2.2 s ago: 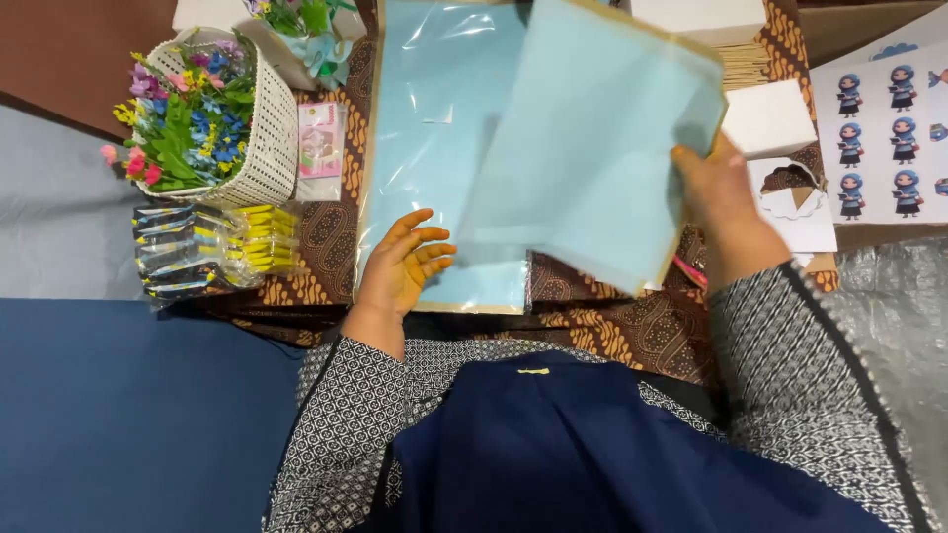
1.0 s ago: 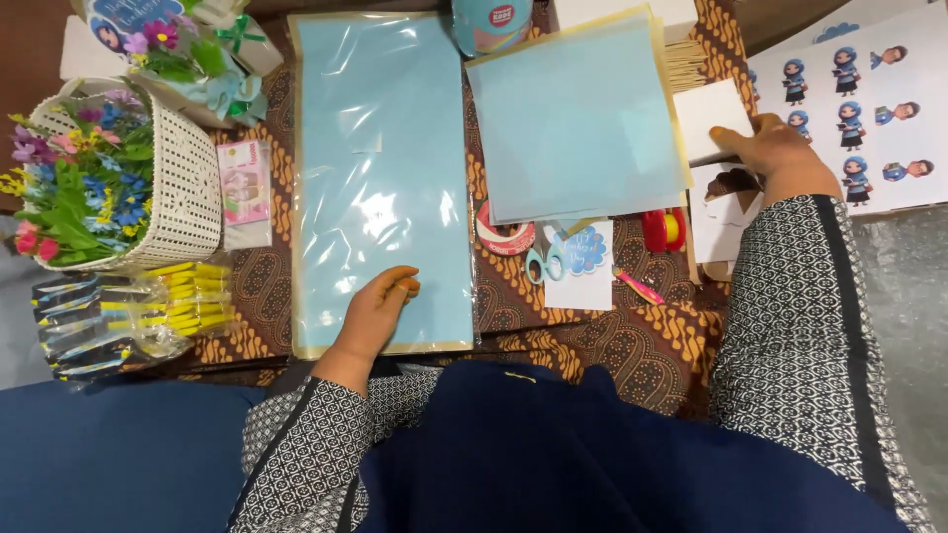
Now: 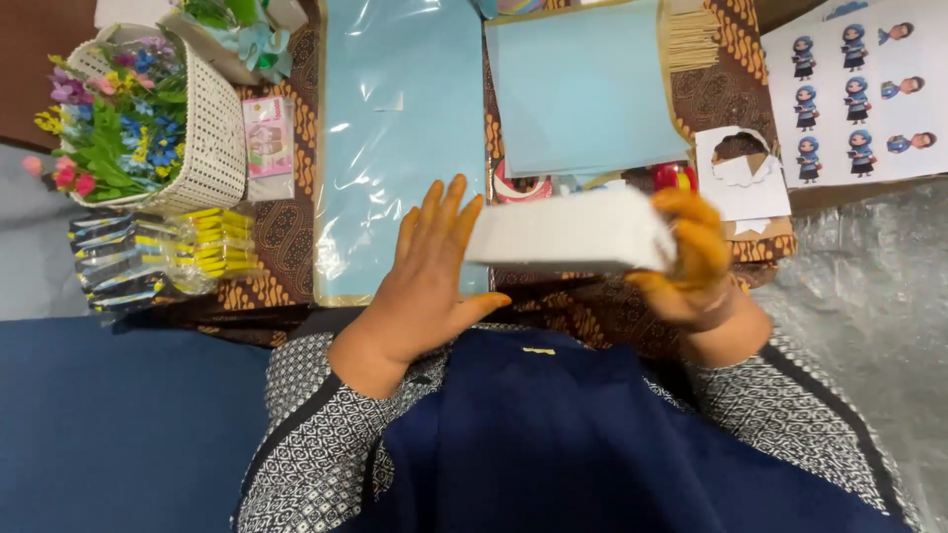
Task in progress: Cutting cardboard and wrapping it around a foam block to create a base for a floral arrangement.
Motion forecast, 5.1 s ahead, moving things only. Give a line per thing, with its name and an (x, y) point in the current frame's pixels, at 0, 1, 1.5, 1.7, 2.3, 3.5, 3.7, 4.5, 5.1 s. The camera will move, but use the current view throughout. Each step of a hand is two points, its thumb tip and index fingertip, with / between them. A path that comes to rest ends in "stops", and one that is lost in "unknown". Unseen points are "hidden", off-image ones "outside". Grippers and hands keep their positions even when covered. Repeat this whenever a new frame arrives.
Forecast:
large white foam block: (570, 232) (447, 257) (446, 255) (438, 254) (429, 261) (448, 256) (439, 246) (351, 245) (377, 261)
pink-handled knife: hidden (645, 234) (683, 223) (692, 226) (469, 268) (481, 249) (517, 231) (448, 201) (445, 157)
left hand: (503, 302)/(479, 199) (438, 276)/(422, 229) (442, 270)/(420, 225) (439, 272)/(413, 220) (447, 274)/(423, 235) (463, 276)/(438, 236) (452, 267)/(430, 230) (371, 268)/(331, 239) (390, 276)/(360, 248)
right hand: (633, 268)/(679, 224) (656, 242)/(669, 232) (706, 240)/(710, 234) (707, 248)/(717, 244) (489, 286)/(489, 279) (513, 265)/(513, 259) (534, 249)/(539, 248) (464, 219)/(467, 213) (454, 178)/(455, 174)

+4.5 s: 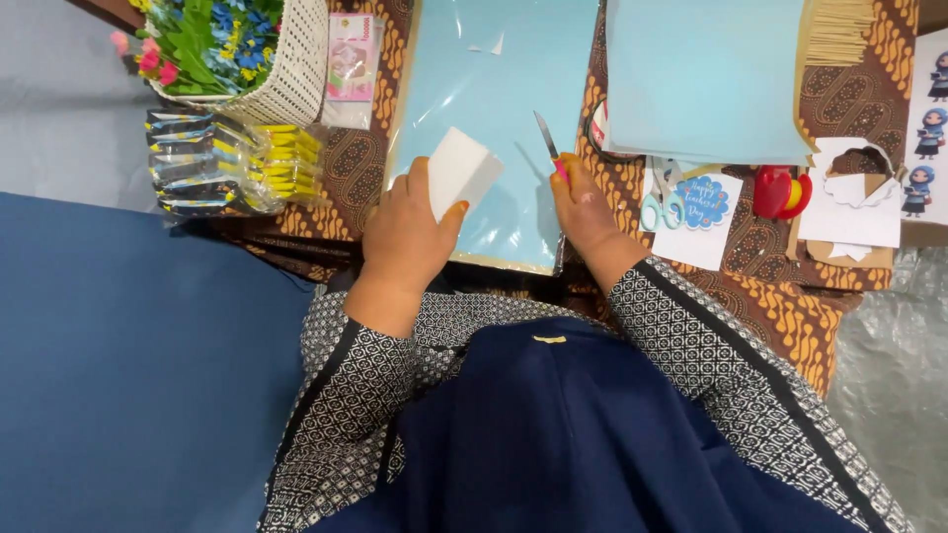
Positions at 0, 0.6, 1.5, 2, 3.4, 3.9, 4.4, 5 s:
blue wrapping paper in clear plastic: (492, 116) (492, 116) (492, 116) (479, 97) (503, 175) (461, 177) (457, 162) (460, 162)
large white foam block: (456, 175) (473, 200) (572, 177) (558, 169) (705, 79) (548, 167) (552, 157) (535, 147)
pink-handled knife: (552, 151) (557, 103) (658, 177) (614, 182) (779, 120) (587, 184) (598, 172) (587, 159)
left hand: (460, 206)/(422, 165) (473, 218)/(443, 182) (582, 204)/(609, 143) (449, 272)/(461, 218) (470, 85)/(473, 76) (486, 224)/(478, 186) (440, 243)/(483, 223) (366, 13)/outside
right hand: (555, 176)/(557, 170) (552, 129)/(551, 124) (644, 200)/(644, 198) (597, 200)/(625, 152) (709, 162)/(762, 128) (572, 208)/(601, 176) (579, 203)/(612, 164) (567, 191)/(601, 150)

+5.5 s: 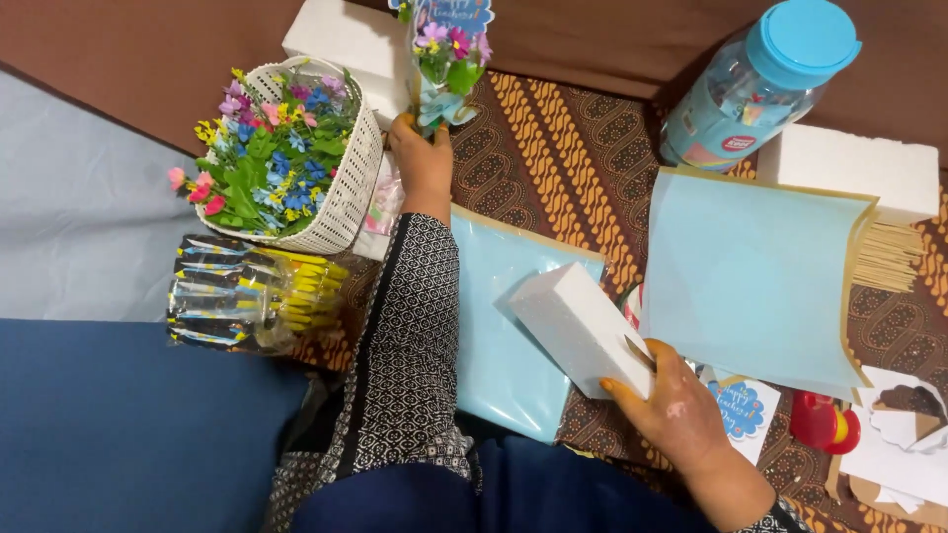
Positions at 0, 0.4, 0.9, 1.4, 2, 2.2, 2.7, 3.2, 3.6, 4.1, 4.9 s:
large white foam block: (582, 330) (583, 326) (587, 325) (584, 327) (588, 325) (587, 325) (586, 325) (586, 325) (586, 325) (587, 324) (598, 304)
small bouquet in blue wrapping: (444, 71) (532, 99) (564, 88) (530, 31) (530, 6) (533, 5) (519, 10) (519, 10) (520, 8) outside (532, 4)
left hand: (443, 130)/(409, 116) (453, 129)/(437, 109) (487, 104)/(496, 56) (527, 96)/(500, 72) (509, 73)/(497, 46) (507, 71)/(494, 41) (499, 71)/(498, 49) (496, 91)/(491, 55) (516, 126)/(528, 94) (541, 92)/(540, 49) (541, 143)/(543, 110)
right hand: (610, 387)/(654, 345) (608, 382)/(651, 341) (612, 380)/(652, 338) (611, 379)/(651, 338) (614, 376)/(653, 335) (616, 375)/(654, 336) (613, 375)/(649, 338) (612, 376)/(652, 337) (613, 376)/(652, 336) (616, 374)/(655, 334) (624, 363)/(663, 322)

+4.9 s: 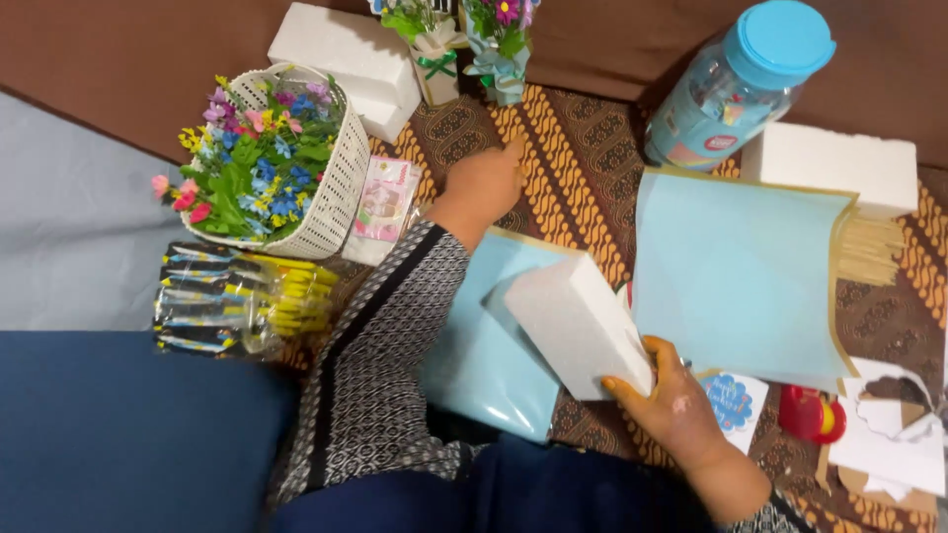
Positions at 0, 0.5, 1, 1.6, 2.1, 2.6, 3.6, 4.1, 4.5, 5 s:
blue wrapping paper in clear plastic: (489, 341) (489, 341) (489, 341) (489, 341) (460, 344) (444, 316) stops
large white foam block: (579, 326) (574, 399) (644, 421) (584, 389) (471, 416) (530, 440) (639, 458) (632, 454) stops
pink-handled knife: (618, 370) (604, 375) (743, 425) (660, 446) (579, 377) (642, 374) (679, 484) (657, 478) (653, 469) (650, 466)
left hand: (515, 170)/(516, 139) (553, 441)/(577, 358) (620, 445)/(620, 387) (577, 418)/(540, 359) (457, 420)/(429, 395) (519, 451)/(484, 398) (636, 485)/(630, 420) (624, 482)/(611, 425) stops
right hand: (606, 384)/(645, 341) (622, 420)/(616, 365) (723, 447)/(710, 428) (647, 442)/(640, 434) (566, 384)/(557, 371) (635, 390)/(618, 367) (681, 516)/(681, 505) (667, 514)/(673, 508) (664, 511)/(671, 505) (660, 510)/(667, 503)

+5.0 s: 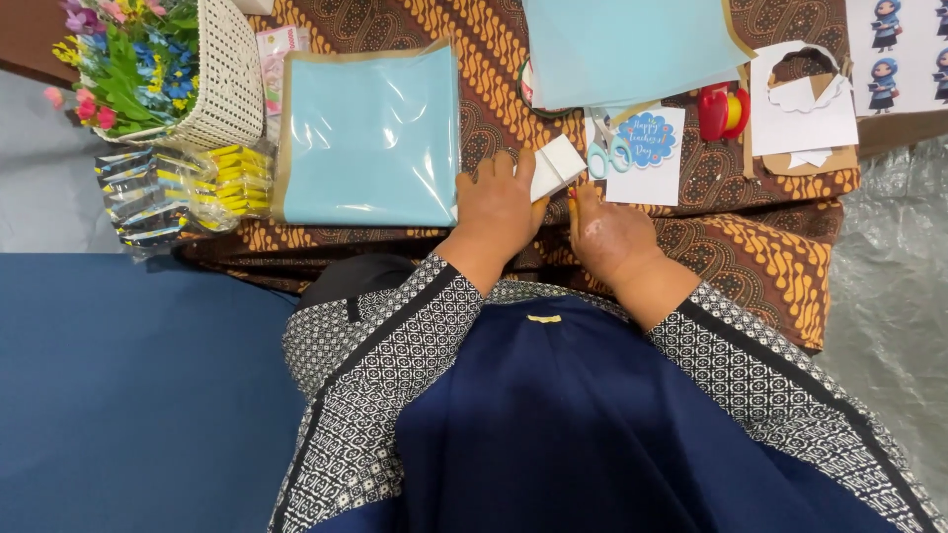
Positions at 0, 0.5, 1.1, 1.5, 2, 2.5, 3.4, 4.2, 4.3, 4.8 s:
pink-handled knife: (561, 179) (556, 180) (557, 182) (561, 189) (560, 193) (557, 193) (562, 204) (562, 206) (563, 207) (570, 214)
left hand: (542, 199)/(521, 152) (543, 198)/(522, 153) (540, 197)/(523, 153) (539, 195)/(522, 155) (541, 198)/(547, 138) stops
right hand: (576, 212)/(587, 211) (568, 209)/(582, 206) (573, 217)/(583, 216) (573, 212)/(583, 216) (567, 213)/(578, 214) (565, 216)/(575, 212) (574, 226)/(581, 221) (575, 224)/(579, 222) (576, 224)/(578, 223) (583, 238)/(589, 237)

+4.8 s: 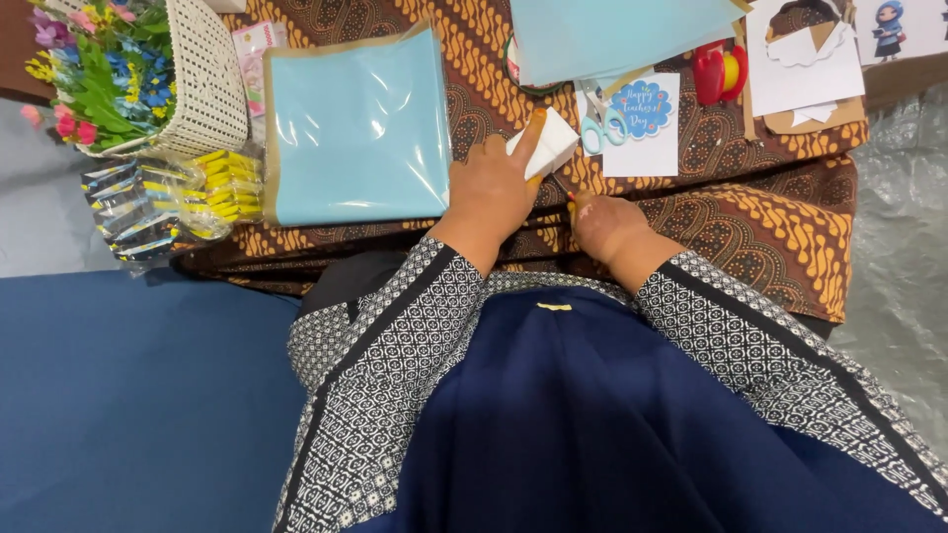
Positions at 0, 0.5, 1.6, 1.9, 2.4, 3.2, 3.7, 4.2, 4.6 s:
large white foam block: (530, 151) (504, 164) (478, 198) outside outside outside stops
pink-handled knife: (566, 191) (640, 170) (632, 136) stops
small white foam piece: hidden (557, 128) (557, 128) (557, 128) (562, 127) (448, 222) (473, 211) (503, 223) (502, 217)
left hand: (536, 173)/(536, 112) (519, 171)/(488, 116) (476, 232)/(455, 147) (443, 192)/(432, 145) (557, 181)/(549, 98) (473, 220)/(459, 190) (463, 193)/(490, 204) (489, 212)/(499, 166) (499, 234)/(491, 172)
right hand: (581, 215)/(588, 213) (650, 192)/(648, 205) (541, 225)/(511, 175) outside outside (520, 268)/(494, 229) (531, 210)/(523, 187) (553, 238)/(519, 219) (568, 208)/(557, 182)

